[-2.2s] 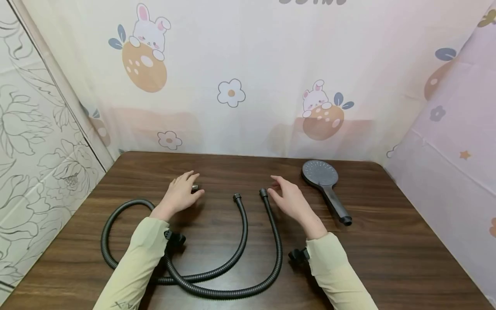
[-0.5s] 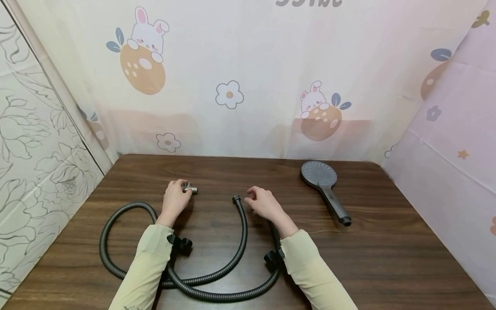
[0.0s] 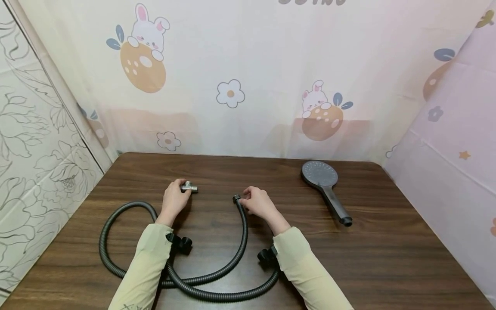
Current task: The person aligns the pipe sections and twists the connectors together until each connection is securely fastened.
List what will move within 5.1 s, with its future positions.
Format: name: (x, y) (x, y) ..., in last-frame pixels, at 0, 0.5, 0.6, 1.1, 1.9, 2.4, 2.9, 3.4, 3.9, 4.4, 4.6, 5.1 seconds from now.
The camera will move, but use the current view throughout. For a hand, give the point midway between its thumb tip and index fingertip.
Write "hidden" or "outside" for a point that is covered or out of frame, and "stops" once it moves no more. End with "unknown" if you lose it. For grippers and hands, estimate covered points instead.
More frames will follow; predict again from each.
small silver metal valve: (190, 187) (190, 187) (190, 187) (190, 189) (192, 187) (196, 185) (200, 183) (203, 182) (207, 180) (210, 179) (213, 177) (217, 175)
dark gray ribbed shower hose: (209, 277) (209, 278) (209, 278) (209, 278) (209, 278) (210, 275) (210, 276) (211, 272) (213, 268) stops
left hand: (193, 184) (194, 185) (194, 185) (194, 188) (197, 188) (201, 185) (206, 182) (209, 180) (211, 179) (216, 176) (218, 174) (221, 171)
right hand: (248, 198) (244, 200) (244, 201) (244, 202) (246, 198) (246, 196) (243, 193) (242, 190) (242, 190) (239, 188) stops

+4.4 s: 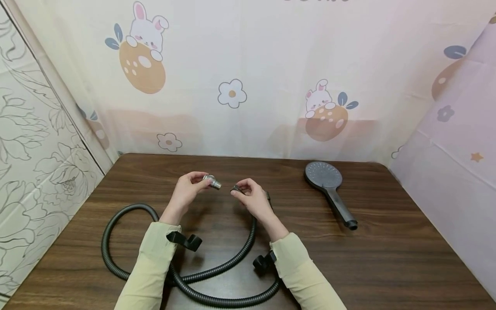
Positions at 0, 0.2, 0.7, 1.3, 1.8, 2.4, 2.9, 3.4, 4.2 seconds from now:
small silver metal valve: (212, 181) (215, 180) (219, 177) (220, 177) stops
left hand: (217, 178) (220, 175) (223, 173) (224, 171) (226, 173) stops

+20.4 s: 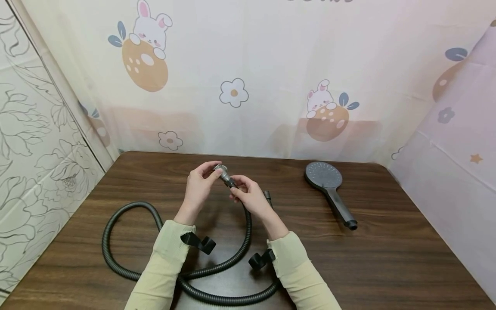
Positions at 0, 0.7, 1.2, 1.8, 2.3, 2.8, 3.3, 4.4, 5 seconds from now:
small silver metal valve: (222, 172) (218, 174) (218, 176) (219, 179) (219, 182) (219, 184) (218, 185) stops
dark gray ribbed shower hose: (212, 270) (211, 272) (211, 272) (211, 274) (210, 277) stops
left hand: (229, 166) (222, 168) (223, 172) (223, 176) (222, 178) (221, 180) (221, 181) (219, 183) (219, 184)
right hand: (236, 184) (237, 193) (238, 197) (237, 198) (236, 202) (236, 204) (236, 207) (234, 210) (237, 207)

